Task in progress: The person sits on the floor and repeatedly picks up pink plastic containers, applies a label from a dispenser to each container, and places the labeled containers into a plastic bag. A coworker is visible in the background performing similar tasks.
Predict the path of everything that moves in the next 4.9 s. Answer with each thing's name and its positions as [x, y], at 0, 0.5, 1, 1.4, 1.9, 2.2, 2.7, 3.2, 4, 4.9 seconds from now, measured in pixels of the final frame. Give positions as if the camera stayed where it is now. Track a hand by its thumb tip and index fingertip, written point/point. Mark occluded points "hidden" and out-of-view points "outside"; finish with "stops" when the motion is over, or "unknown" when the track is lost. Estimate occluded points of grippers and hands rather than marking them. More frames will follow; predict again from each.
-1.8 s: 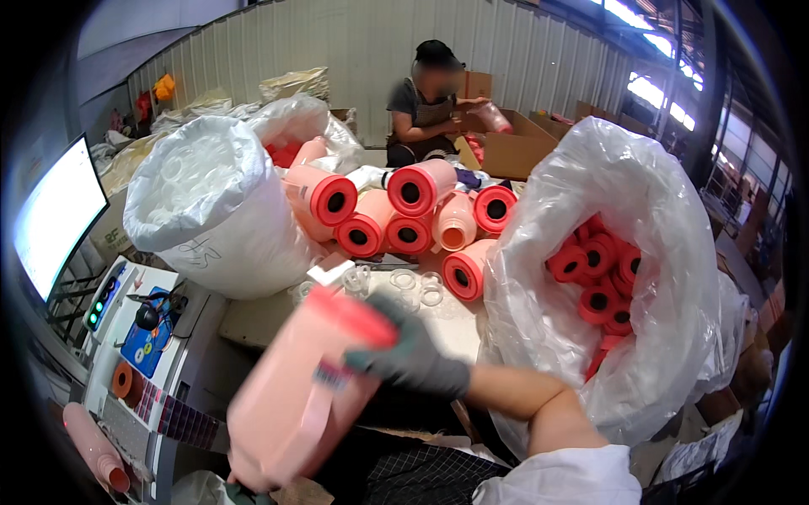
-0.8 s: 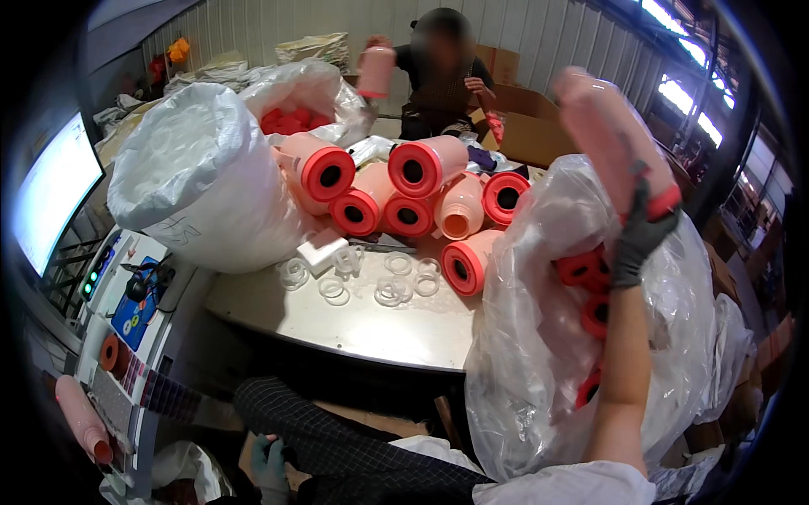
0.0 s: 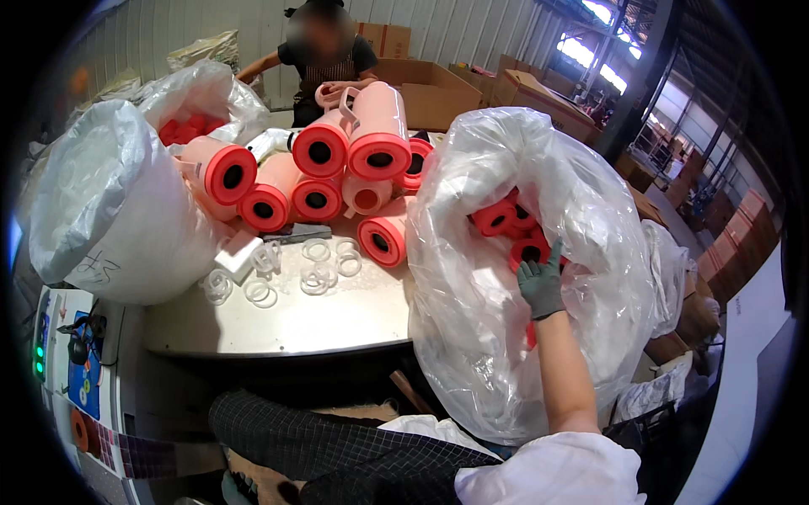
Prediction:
clear plastic bag of red bases: [528, 271] [549, 237] [565, 239] [548, 277] [524, 252] stops
pink plastic sprue piece: hidden hidden hidden hidden hidden hidden hidden hidden [300, 498] [252, 448]
left hand: [222, 469]/[231, 468] [240, 473]/[242, 476] [238, 485]/[237, 489] [260, 486]/[257, 491] [269, 475]/[260, 474] outside outside outside outside [307, 472]/[276, 473]
right hand: [547, 243]/[538, 239] [626, 167]/[626, 147] [636, 163]/[640, 136] [626, 172]/[629, 171] [408, 271]/[415, 246] [241, 431]/[221, 413] [272, 470]/[256, 464] outside [312, 489]/[292, 475] [325, 482]/[313, 480]

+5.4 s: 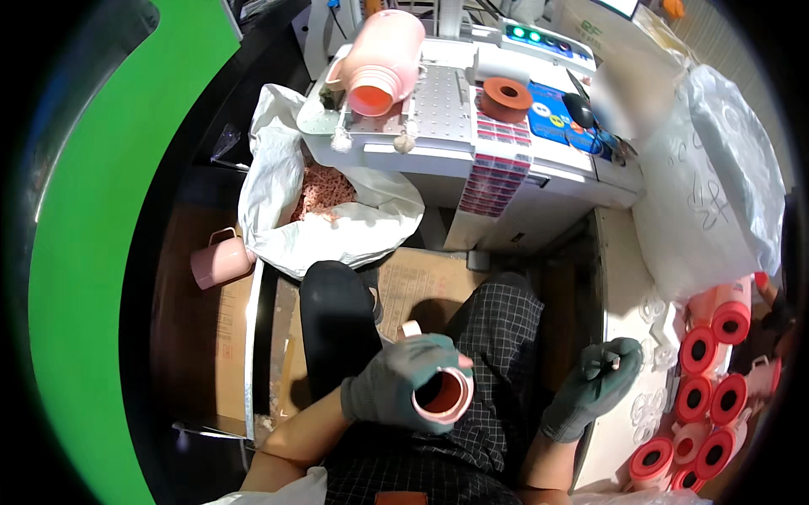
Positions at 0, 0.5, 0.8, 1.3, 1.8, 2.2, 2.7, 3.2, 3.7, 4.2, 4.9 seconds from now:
pink plastic jug: [437, 385] [471, 390] [492, 387] [498, 393] [513, 399] [500, 390] [490, 386] [515, 374] [497, 373] [511, 390] [568, 331]
clear plastic ring: [638, 365] [638, 365] [638, 365] [633, 366] [487, 348] hidden hidden hidden hidden hidden hidden
left hand: [456, 412]/[466, 363] [459, 414]/[480, 374] [448, 392]/[482, 345] [463, 388]/[484, 337] [469, 393]/[488, 365] [458, 385]/[462, 378] [459, 376]/[465, 360] [473, 350]/[479, 343] [474, 359]/[477, 342] [503, 435]/[528, 398] [523, 154]/[513, 142]
right hand: [617, 353]/[605, 353] [491, 285]/[508, 256] [599, 391]/[596, 392] [623, 369]/[629, 370] [493, 360]/[508, 316] [441, 403]/[464, 370] [432, 384]/[443, 347] [450, 392]/[464, 372] [446, 388]/[472, 387] [555, 413]/[540, 396] [533, 412]/[581, 385]

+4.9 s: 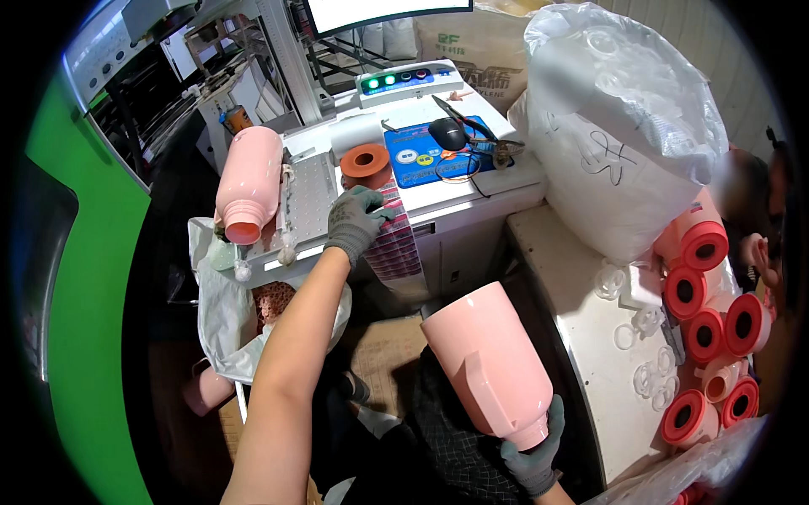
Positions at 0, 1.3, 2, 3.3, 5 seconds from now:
pink plastic jug: [488, 364] [483, 359] [484, 357] [482, 312] [246, 195]
pink plastic jug: [249, 182] [249, 182] [249, 182] [249, 182] [379, 452]
small red and blue label: [383, 210] hidden [373, 327] [466, 256] hidden
left hand: [388, 213]/[375, 207] [344, 326]/[341, 328] [370, 330]/[369, 331] [284, 284]/[257, 255] [347, 455]/[342, 396]
right hand: [501, 443]/[546, 395] [468, 434]/[526, 392] [480, 436]/[533, 389] [529, 393]/[574, 330] [594, 392]/[611, 377]

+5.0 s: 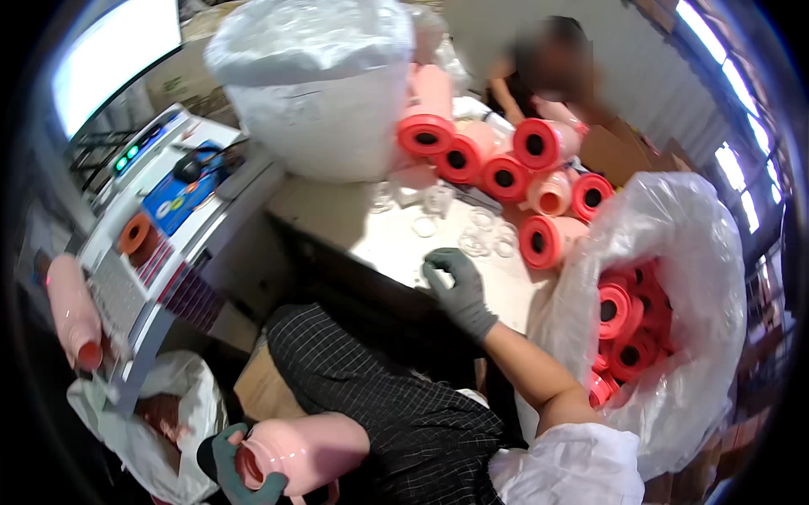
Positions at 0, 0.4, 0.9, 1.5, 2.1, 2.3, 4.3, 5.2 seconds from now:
pink plastic jug: [303, 454] [322, 437] [317, 450] [271, 445] [275, 408] [278, 408] hidden hidden
red round base cap: hidden hidden [610, 294] [354, 341] [351, 320] [305, 325] hidden hidden
small red and blue label: hidden hidden hidden [315, 448] [310, 408] [311, 407] hidden hidden
left hand: [285, 476]/[236, 431] [268, 447]/[232, 415] [268, 447]/[235, 422] [206, 484]/[193, 471] [242, 458]/[225, 444] [253, 458]/[231, 448] [223, 502]/outside outside
right hand: [421, 282]/[426, 262] [617, 271]/[623, 250] [600, 307]/[618, 289] [357, 331]/[364, 310] [359, 321]/[354, 306] [330, 345]/[316, 308] [361, 287]/[354, 277] [260, 444]/[228, 402]

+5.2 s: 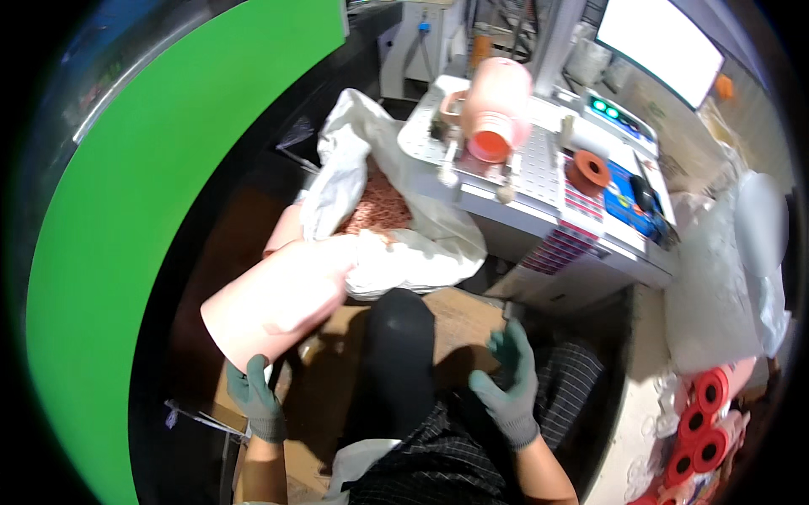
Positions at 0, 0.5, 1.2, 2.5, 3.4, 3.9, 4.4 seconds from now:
pink plastic jug: [278, 300] [516, 416] [492, 403] [517, 418] [518, 404] [508, 399] [516, 396]
clear plastic ring: [649, 421] [649, 421] [649, 421] [649, 421] [500, 398] [490, 404] hidden
left hand: [259, 355]/[254, 340] [518, 461]/[551, 399] [516, 457]/[557, 417] [498, 438]/[532, 397] [506, 423]/[525, 415] [499, 423]/[507, 405] [503, 401]/[506, 392]
right hand: [481, 378]/[508, 332] [515, 438]/[555, 404] [521, 447]/[523, 441] [598, 421]/[599, 417] [543, 391]/[548, 360] [510, 436]/[519, 409] [491, 430]/[511, 420]

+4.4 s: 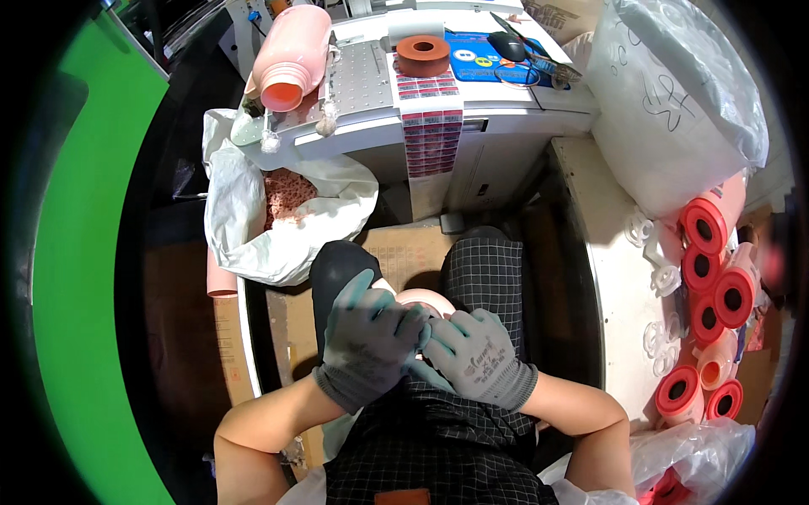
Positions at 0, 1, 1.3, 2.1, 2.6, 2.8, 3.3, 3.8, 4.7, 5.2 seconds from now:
pink plastic jug: [292, 57] [292, 57] [292, 57] [292, 57] [292, 57] [292, 57] [292, 57] [287, 60] [348, 367] [399, 365]
pink plastic jug: [421, 322] [493, 345] [578, 262] [540, 278] [534, 279] [532, 282] [554, 273] [492, 118] [307, 30] [315, 51]
small red and blue label: hidden hidden hidden [408, 128] [506, 233] [513, 245] [543, 227] [460, 58] hidden hidden
left hand: [415, 330]/[410, 320] [508, 383]/[513, 339] [418, 160]/[394, 144] [405, 127]/[399, 120] [484, 227]/[488, 228] [499, 243]/[503, 245] [397, 228]/[374, 210] [299, 122]/[298, 112] [382, 373]/[385, 320] [352, 345]/[356, 284]
right hand: [418, 365]/[435, 348] [563, 360]/[562, 332] [616, 345]/[617, 311] [534, 360]/[592, 320] [515, 368]/[580, 330] [509, 368]/[579, 330] [550, 351]/[604, 312] [527, 210]/[582, 158] [294, 100]/[289, 56] [577, 311]/[619, 289]

